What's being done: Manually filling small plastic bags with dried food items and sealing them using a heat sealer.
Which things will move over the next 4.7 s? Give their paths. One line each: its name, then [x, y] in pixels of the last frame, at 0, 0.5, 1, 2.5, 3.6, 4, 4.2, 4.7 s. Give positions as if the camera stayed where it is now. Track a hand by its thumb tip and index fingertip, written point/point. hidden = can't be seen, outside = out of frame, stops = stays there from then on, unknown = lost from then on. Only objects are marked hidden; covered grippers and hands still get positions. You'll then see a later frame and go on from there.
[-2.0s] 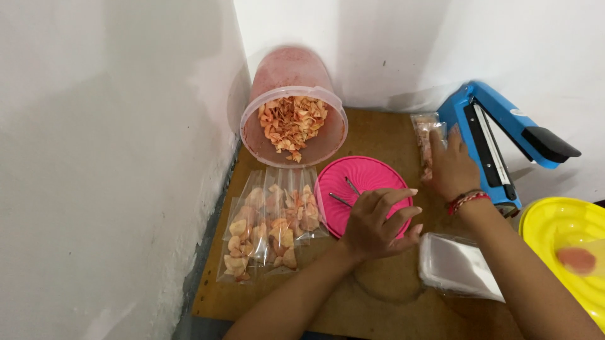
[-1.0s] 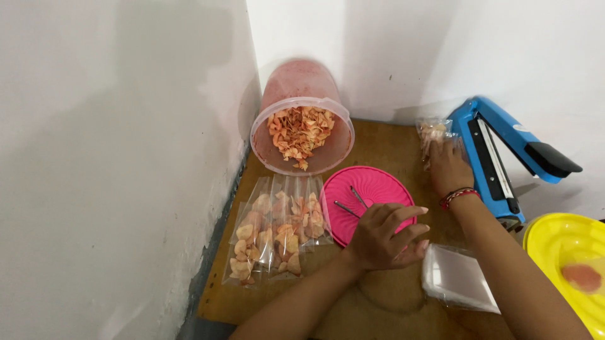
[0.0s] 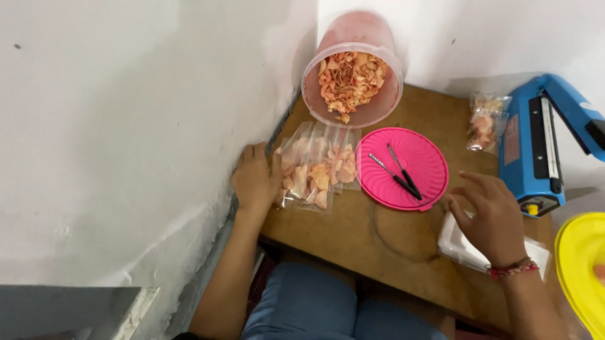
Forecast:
small clear bag of chips: [283, 184] [285, 177] [319, 153] [432, 169] [435, 165] [434, 172] [433, 170] [430, 167]
left hand: [276, 154]/[265, 145] [275, 165]/[271, 166] [300, 138]/[299, 140] [427, 137]/[436, 125] [434, 139]/[444, 124] [424, 142]/[435, 130] [429, 137]/[440, 129] [438, 144]/[437, 127]
right hand: [450, 198]/[453, 193] [448, 191]/[451, 190] [431, 174]/[429, 168] [471, 145]/[476, 134] [470, 141]/[469, 131] [471, 143]/[475, 132] [471, 148]/[471, 139] [460, 156]/[463, 143]

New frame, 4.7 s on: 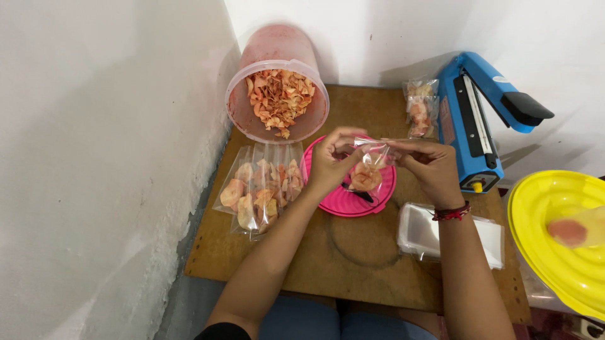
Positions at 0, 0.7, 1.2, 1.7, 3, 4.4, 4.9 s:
small clear bag of chips: [369, 171] [375, 157] [376, 156] [377, 153] [369, 151] [429, 121] [448, 118]
left hand: [368, 148]/[364, 130] [370, 150]/[375, 152] [370, 151]/[373, 150] [368, 151]/[373, 149] [367, 148]/[371, 147] [439, 112]/[419, 123] [468, 111]/[456, 125]
right hand: [392, 156]/[391, 143] [391, 152]/[398, 128] [398, 147]/[398, 136] [399, 147]/[402, 138] [387, 155]/[388, 150] [527, 37]/[514, 37] [480, 84]/[484, 72]

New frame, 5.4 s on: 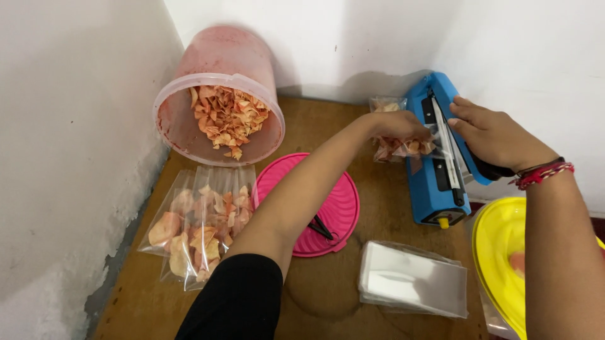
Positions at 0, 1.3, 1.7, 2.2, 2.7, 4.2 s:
small clear bag of chips: [413, 144] [411, 146] [412, 146] [413, 146] [413, 148] [285, 222]
left hand: [432, 137]/[418, 147] [426, 133]/[409, 138] [434, 135]/[411, 142] [423, 132]/[421, 143] [423, 133]/[416, 142] [312, 188]/[313, 181]
right hand: [453, 122]/[451, 106] [429, 138]/[441, 120] [432, 137]/[442, 120] [434, 133]/[444, 122] [433, 135]/[443, 122] [329, 182]/[330, 168]

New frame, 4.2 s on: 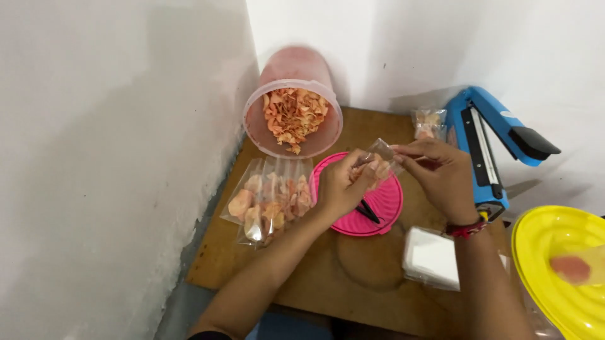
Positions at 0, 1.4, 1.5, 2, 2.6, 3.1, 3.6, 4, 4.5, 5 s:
small clear bag of chips: [374, 165] [372, 187] [361, 184] [388, 187] [427, 158] [429, 156] stops
small clear bag of chips: [273, 216] [273, 216] [273, 216] [273, 216] [273, 216] [273, 216] [273, 216] [303, 195] [387, 187] [390, 185]
left hand: [375, 165]/[375, 161] [362, 184]/[368, 184] [354, 173]/[361, 177] [342, 162]/[382, 170] [346, 166]/[370, 171] [378, 206]/[378, 204] [382, 241]/[383, 231] [372, 235]/[362, 224] [379, 177]/[376, 146] [380, 171]/[389, 160]
right hand: [391, 159]/[393, 147] [395, 172]/[393, 170] [396, 172]/[394, 156] [415, 170]/[412, 171] [446, 139]/[435, 138] [408, 134]/[405, 129] [295, 184]/[295, 187] [322, 170]/[320, 169] [423, 160]/[423, 162] [405, 165]/[401, 163]

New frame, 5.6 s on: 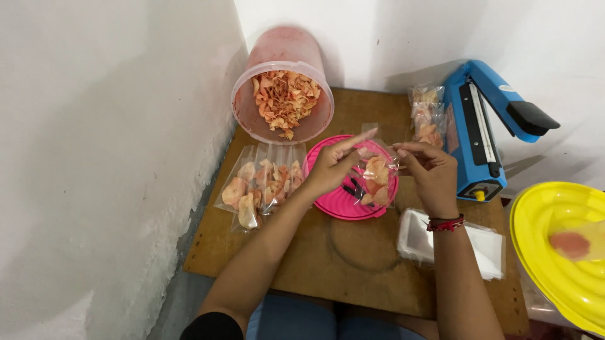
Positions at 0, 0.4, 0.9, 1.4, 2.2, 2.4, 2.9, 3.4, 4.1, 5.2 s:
small clear bag of chips: [376, 177] [376, 178] [373, 180] [375, 174] [380, 174] [379, 172] [377, 170] [374, 167] [372, 166] [435, 140]
left hand: [364, 149]/[371, 129] [361, 149]/[371, 135] [357, 152]/[376, 145] [367, 156]/[366, 126] [375, 160]/[380, 155] [377, 164]/[380, 162] [374, 162]/[377, 165] [372, 162]/[370, 161] [372, 158]/[375, 160] [441, 132]/[420, 138]
right hand: [400, 151]/[400, 144] [399, 153]/[403, 135] [402, 156]/[397, 148] [396, 154]/[399, 145] [400, 155]/[407, 142] [399, 154]/[406, 144] [396, 158]/[403, 143] [392, 160]/[393, 154] [392, 159]/[394, 153] [531, 44]/[531, 37]

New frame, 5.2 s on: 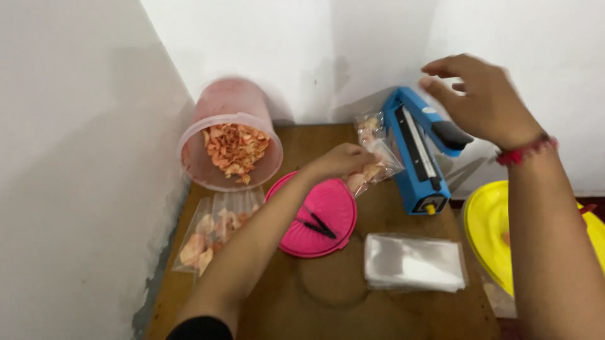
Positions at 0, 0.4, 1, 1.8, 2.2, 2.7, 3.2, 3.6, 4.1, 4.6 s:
small clear bag of chips: [372, 167] [396, 153] [390, 149] [390, 148] [390, 147] [390, 148] [391, 148] [392, 148] [396, 147] [384, 152]
left hand: [379, 158]/[361, 166] [417, 143]/[411, 156] [409, 139]/[404, 153] [407, 138]/[399, 150] [406, 139]/[397, 150] [409, 140]/[397, 151] [413, 141]/[402, 154] [411, 140]/[402, 154] [415, 135]/[409, 149] [396, 139]/[389, 151]
right hand: [423, 79]/[425, 72] [421, 121]/[422, 109] [423, 139]/[418, 118] [415, 150]/[416, 125] [415, 148]/[416, 125] [413, 148]/[416, 125] [409, 149]/[416, 124] [414, 123]/[419, 114] [412, 115]/[421, 110] [416, 110]/[416, 104]

